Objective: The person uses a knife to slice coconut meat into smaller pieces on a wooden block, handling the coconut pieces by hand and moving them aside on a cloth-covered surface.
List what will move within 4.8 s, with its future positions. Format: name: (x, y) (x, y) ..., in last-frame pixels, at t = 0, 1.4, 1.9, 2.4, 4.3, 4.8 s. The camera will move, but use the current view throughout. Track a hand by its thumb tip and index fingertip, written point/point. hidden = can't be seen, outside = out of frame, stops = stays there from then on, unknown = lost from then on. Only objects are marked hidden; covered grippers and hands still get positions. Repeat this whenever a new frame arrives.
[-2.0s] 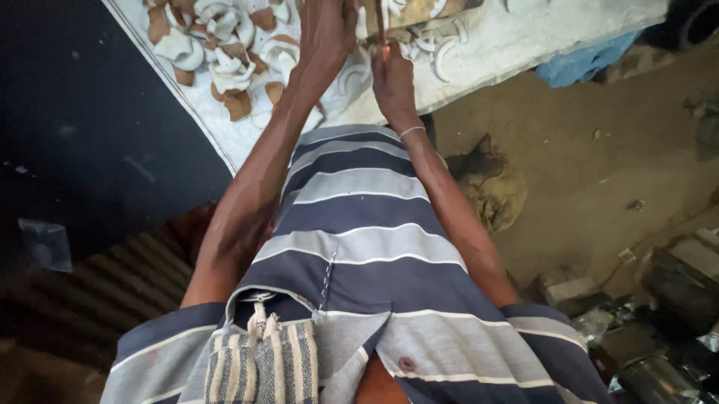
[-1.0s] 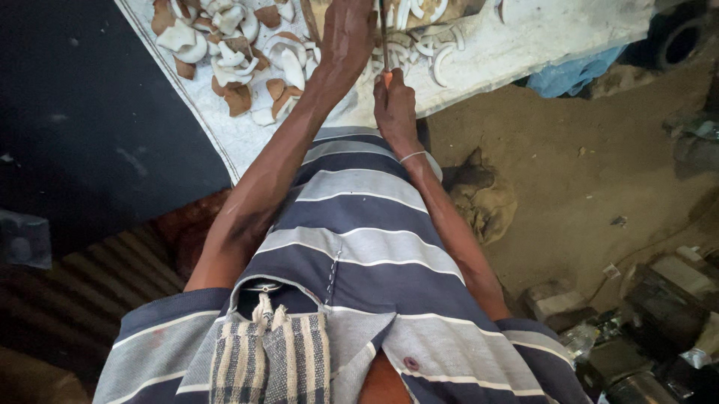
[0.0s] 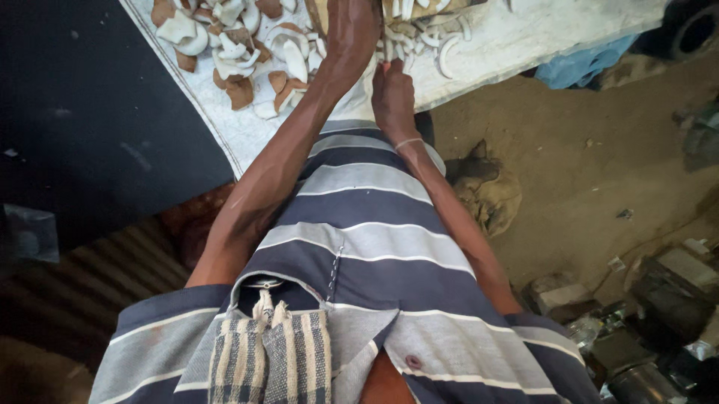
knife with orange handle: (384, 43) (385, 75) (402, 97) (401, 93) (359, 31) (400, 42)
right hand: (378, 67)/(383, 74) (381, 104)/(390, 104) (400, 137)/(407, 134) (398, 135)/(406, 127) (355, 53)/(363, 57) (398, 81)/(403, 85)

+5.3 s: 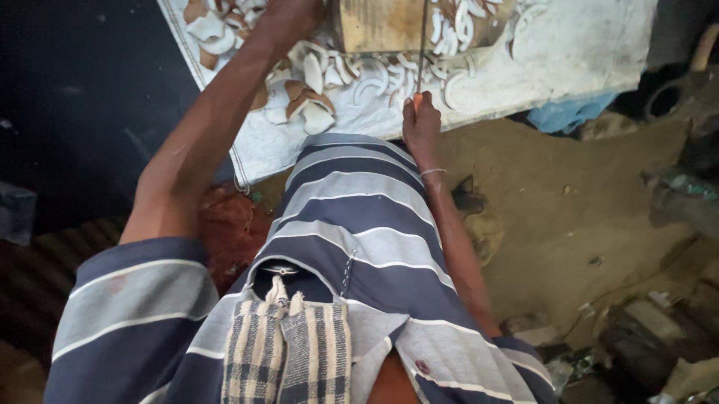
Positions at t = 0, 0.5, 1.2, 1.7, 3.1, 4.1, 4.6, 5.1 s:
knife with orange handle: (421, 65) (420, 65) (412, 66) (408, 57) (405, 46) (404, 37) (407, 60) (425, 43)
left hand: (322, 5)/(316, 6) (392, 23)/(391, 7) (393, 33)/(400, 17) (395, 43)/(400, 27) (394, 39)/(400, 28) (384, 33)/(388, 22) unknown
right hand: (408, 98)/(416, 99) (404, 97)/(412, 98) (398, 99)/(400, 105) (399, 85)/(405, 88) (394, 70)/(400, 76) (396, 65)/(397, 76) (399, 87)/(404, 92) (413, 76)/(413, 95)

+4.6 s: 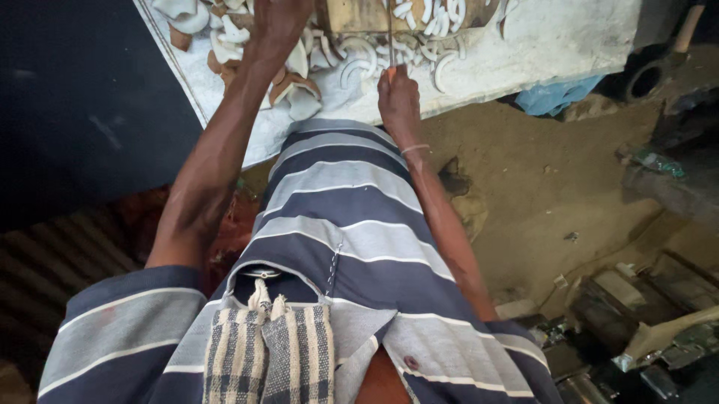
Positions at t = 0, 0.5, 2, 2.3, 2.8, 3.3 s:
knife with orange handle: (391, 45) (409, 26) (393, 35) (388, 50) (392, 44) (390, 39)
right hand: (384, 73)/(389, 78) (397, 61)/(399, 82) (382, 63)/(384, 74) (382, 75)/(389, 83) stops

